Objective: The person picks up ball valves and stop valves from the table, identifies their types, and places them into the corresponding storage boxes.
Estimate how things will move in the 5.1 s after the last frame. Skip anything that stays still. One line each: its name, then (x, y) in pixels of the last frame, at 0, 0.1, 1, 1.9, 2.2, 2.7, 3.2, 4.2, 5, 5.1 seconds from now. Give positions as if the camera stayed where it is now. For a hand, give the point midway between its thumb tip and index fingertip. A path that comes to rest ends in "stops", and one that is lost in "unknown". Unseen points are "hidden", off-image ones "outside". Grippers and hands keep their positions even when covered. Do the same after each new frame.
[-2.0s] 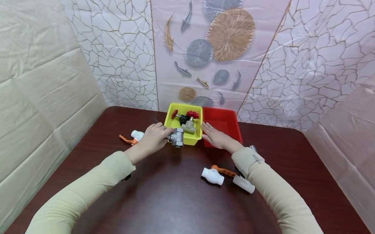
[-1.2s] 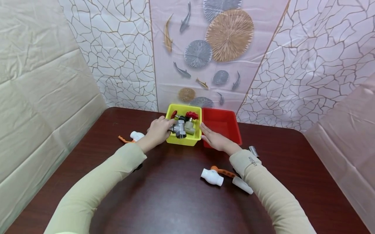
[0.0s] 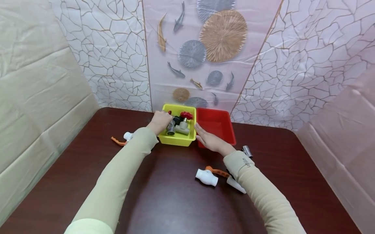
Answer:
left hand: (173, 123) (173, 122) (173, 125) (175, 129) (177, 130) (179, 132) (172, 127) (160, 124) (157, 128) (158, 129)

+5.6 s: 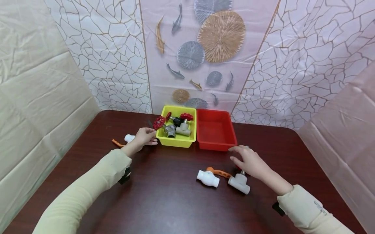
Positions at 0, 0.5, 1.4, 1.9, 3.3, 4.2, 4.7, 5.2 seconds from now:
white plastic stop valve with red handwheel: (241, 180) (241, 180) (240, 180) (236, 177) (235, 171) (227, 162) (223, 156) (212, 145)
right hand: (233, 154) (232, 166) (237, 173) (234, 181) (236, 176) (228, 166) (223, 159) (213, 149)

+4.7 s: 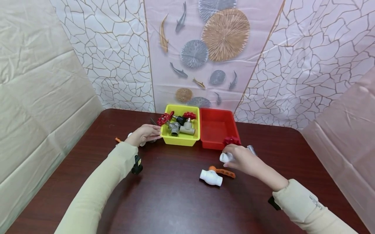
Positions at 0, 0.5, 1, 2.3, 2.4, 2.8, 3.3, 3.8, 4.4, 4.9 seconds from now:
white plastic stop valve with red handwheel: (228, 155) (218, 144) (210, 134) (188, 125) (188, 125) (186, 127) (184, 129) (184, 131) (183, 132) (184, 125)
right hand: (227, 159) (216, 148) (208, 139) (190, 128) (189, 128) (187, 129) (186, 132) (185, 133) (185, 135) (186, 137)

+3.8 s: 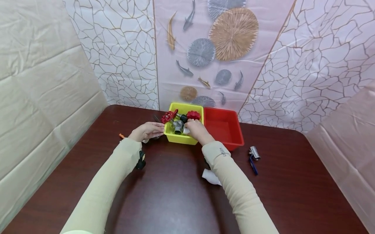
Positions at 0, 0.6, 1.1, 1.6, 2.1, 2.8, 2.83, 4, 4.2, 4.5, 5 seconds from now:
left hand: (168, 127) (168, 127) (168, 126) (168, 126) (168, 126) (168, 126) (168, 126) (169, 128) (169, 129) (167, 131) (166, 136)
right hand: (189, 132) (189, 133) (190, 136) (188, 134) (189, 134) (191, 135) (191, 135) (193, 140) (195, 142) (203, 143) (220, 143)

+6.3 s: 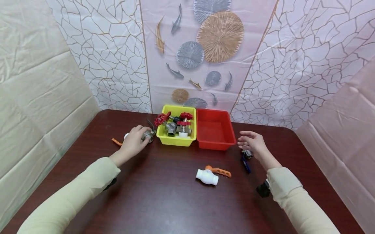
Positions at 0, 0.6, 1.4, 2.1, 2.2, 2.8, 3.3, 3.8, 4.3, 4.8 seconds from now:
steel ball valve with gray lever: (149, 135) (150, 134) (150, 134) (153, 134) (152, 134) (152, 132) (148, 124) (148, 116) (159, 107) (179, 108)
left hand: (155, 134) (158, 129) (155, 135) (157, 136) (157, 136) (154, 136) (151, 129) (149, 119) (162, 110) (181, 110)
right hand: (242, 135) (241, 136) (238, 135) stops

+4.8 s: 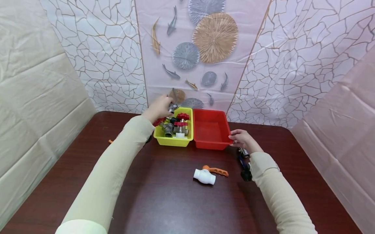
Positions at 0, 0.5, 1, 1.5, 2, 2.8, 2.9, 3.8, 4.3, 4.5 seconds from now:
steel ball valve with gray lever: (173, 107) (190, 113) (205, 120) (211, 126) (207, 134) stops
left hand: (178, 110) (194, 116) (209, 124) (215, 129) (211, 137) stops

